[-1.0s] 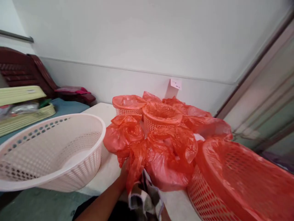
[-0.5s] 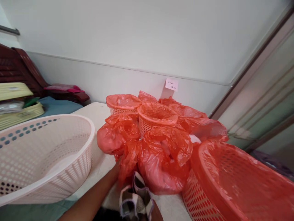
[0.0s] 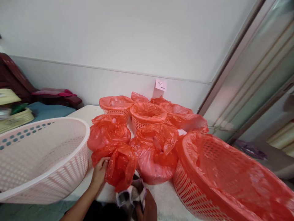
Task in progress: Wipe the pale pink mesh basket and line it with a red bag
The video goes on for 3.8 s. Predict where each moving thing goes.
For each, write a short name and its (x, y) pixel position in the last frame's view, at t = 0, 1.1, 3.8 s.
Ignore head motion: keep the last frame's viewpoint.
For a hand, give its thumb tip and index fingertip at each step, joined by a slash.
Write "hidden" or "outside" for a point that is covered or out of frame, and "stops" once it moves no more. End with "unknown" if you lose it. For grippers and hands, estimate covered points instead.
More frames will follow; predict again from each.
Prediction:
brown and white striped cloth: (132, 195) (129, 195) outside
small crumpled red plastic bag: (119, 165) hidden (116, 171)
right hand: (137, 202)/(139, 187) (138, 203)/(139, 190) outside

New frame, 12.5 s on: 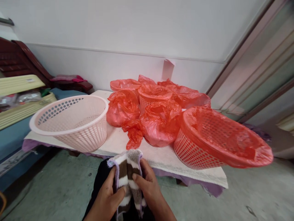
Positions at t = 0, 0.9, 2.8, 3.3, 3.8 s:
brown and white striped cloth: (127, 178) (123, 172) (130, 179) (120, 181) (126, 176)
left hand: (127, 181)/(122, 160) (135, 196)/(133, 167) (109, 172)/(115, 172) (106, 167)/(110, 164) (103, 165)/(114, 160)
right hand: (133, 174)/(132, 157) (132, 169)/(132, 169) (139, 173)/(134, 164) (131, 188)/(130, 176) (135, 173)/(131, 166)

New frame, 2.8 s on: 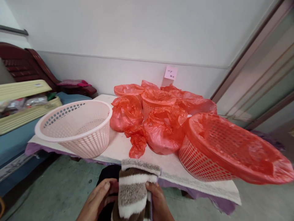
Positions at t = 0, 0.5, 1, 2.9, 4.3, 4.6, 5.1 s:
brown and white striped cloth: (134, 192) (123, 193) (129, 188) (128, 188) (128, 190) (125, 191) (122, 193)
left hand: (112, 183)/(118, 182) (109, 178)/(112, 173) (106, 174)/(116, 169) (107, 182)/(113, 179) (120, 182)/(117, 168) (112, 178)/(110, 169) (114, 187)/(110, 176)
right hand: (143, 185)/(138, 174) (134, 202)/(133, 187) (138, 185)/(134, 176) (146, 170)/(139, 166) (155, 176)/(141, 176) (144, 177)/(142, 169) (143, 184)/(141, 171)

